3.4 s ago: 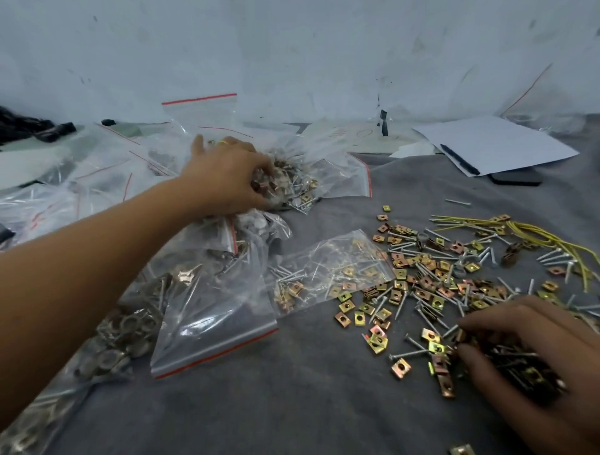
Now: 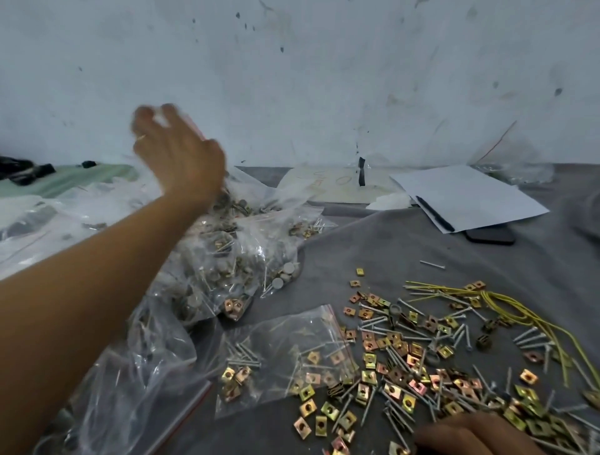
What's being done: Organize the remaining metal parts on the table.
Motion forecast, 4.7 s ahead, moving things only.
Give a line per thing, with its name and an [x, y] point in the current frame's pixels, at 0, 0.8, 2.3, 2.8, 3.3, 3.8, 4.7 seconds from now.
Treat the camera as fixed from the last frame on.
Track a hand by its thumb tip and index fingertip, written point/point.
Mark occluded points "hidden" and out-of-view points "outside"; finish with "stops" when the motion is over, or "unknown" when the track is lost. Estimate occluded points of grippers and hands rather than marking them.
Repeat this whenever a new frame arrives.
red-striped bag full of metal parts: [295, 220] hidden [286, 198] stops

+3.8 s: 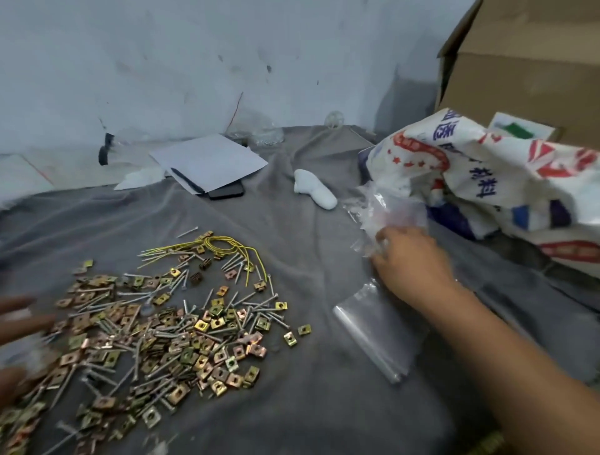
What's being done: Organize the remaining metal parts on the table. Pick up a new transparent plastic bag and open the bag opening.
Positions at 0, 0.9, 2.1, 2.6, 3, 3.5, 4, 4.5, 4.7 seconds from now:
small clear zip bag with hardware: [21, 352] [21, 352] [21, 352] [21, 352] [21, 352] [21, 352] [21, 339] [4, 408] [35, 439]
small round silver caps: hidden [377, 249] hidden hidden hidden [183, 288] [143, 313] [162, 312] [162, 312]

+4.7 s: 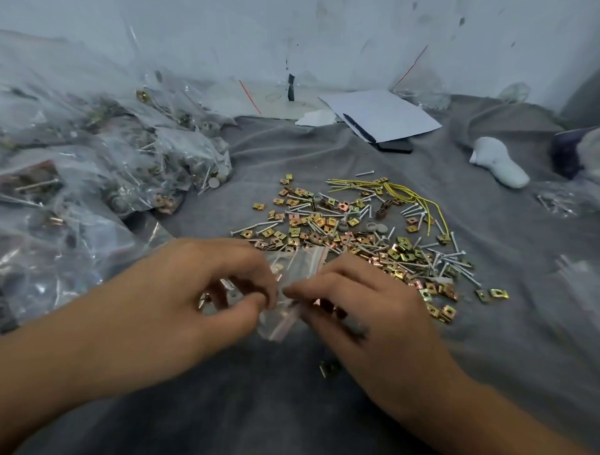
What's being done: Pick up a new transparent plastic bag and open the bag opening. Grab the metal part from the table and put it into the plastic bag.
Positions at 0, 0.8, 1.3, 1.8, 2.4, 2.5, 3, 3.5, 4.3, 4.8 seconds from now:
small clear zip bag with hardware: [286, 286] [295, 292] [303, 305] [280, 304] [286, 260] [292, 261] [317, 276] [302, 300] [301, 276] [296, 273]
small round silver caps: [377, 227] [377, 227] [377, 227] [377, 227] [379, 227] [377, 226] [357, 248] hidden hidden hidden
small round silver cap: hidden hidden hidden hidden hidden hidden hidden [370, 231] [379, 227] [384, 225]
left hand: [270, 299]/[279, 300] [340, 336]/[300, 321] [309, 310]/[310, 313] [262, 298]/[257, 290] [276, 245]/[254, 275] [286, 246]/[262, 279] [318, 259]/[298, 286] [312, 263]/[295, 292] [301, 249]/[283, 278] [296, 245]/[280, 273]
right hand: [301, 300]/[292, 282] [304, 313]/[347, 290] [311, 310]/[356, 295] [317, 335]/[341, 308] [390, 227]/[380, 220] [385, 227]/[378, 220] [367, 245]/[354, 236] [312, 284]/[315, 272] [384, 231]/[376, 227] [378, 223]/[386, 220]

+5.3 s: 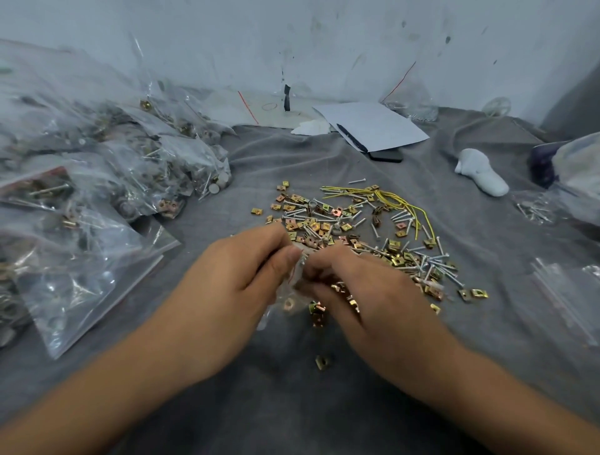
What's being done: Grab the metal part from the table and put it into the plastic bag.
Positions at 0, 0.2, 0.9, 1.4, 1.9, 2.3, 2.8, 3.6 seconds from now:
small clear zip bag with hardware: [289, 286] [290, 289] [273, 286] [264, 262] [273, 275] [273, 281] [297, 302] [285, 307]
silver screw: hidden hidden hidden hidden hidden [358, 237] [377, 238] [297, 309]
left hand: [297, 248]/[279, 277] [300, 253]/[287, 284] [286, 240]/[265, 271] [257, 211]/[252, 249] [274, 232]/[260, 262] [275, 239]/[258, 267] [296, 275]/[278, 304] [294, 255]/[274, 284]
right hand: [306, 287]/[305, 276] [300, 288]/[304, 268] [299, 303]/[294, 296] [349, 228]/[339, 219] [340, 233]/[334, 228] [344, 238]/[347, 236] [352, 238]/[344, 232] [314, 308]/[308, 308]

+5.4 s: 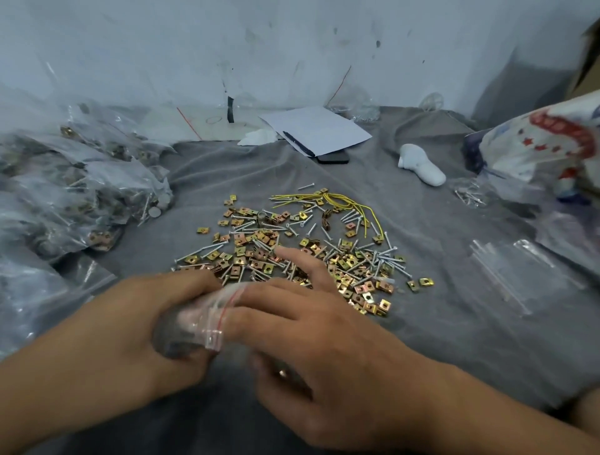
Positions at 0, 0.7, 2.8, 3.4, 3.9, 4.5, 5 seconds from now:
small clear zip bag with hardware: [199, 324] [131, 252] hidden hidden hidden [116, 260] [113, 263]
left hand: [219, 377]/[248, 299] [167, 267]/[163, 247] unknown
right hand: [264, 357]/[202, 315] [257, 211]/[254, 210] [276, 265]/[253, 247] [326, 266]/[320, 254] [353, 243]/[348, 234] [323, 288]/[305, 255] [262, 280]/[253, 245]

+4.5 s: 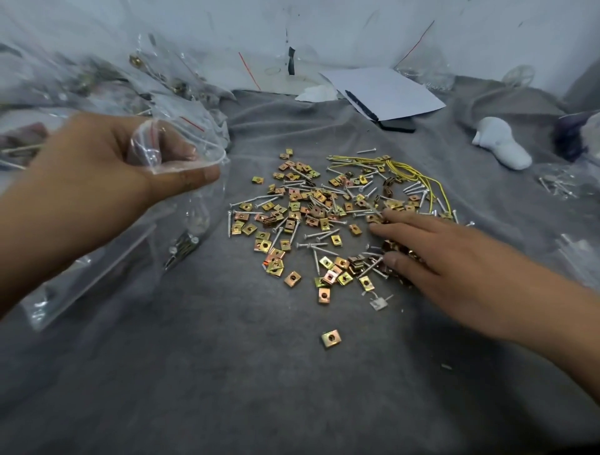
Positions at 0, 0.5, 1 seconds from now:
left hand: [207, 156]/[185, 148] [215, 163]/[194, 161] [219, 163]/[198, 161]
right hand: [388, 254]/[365, 219] [324, 234]/[312, 200] [321, 243]/[307, 208]

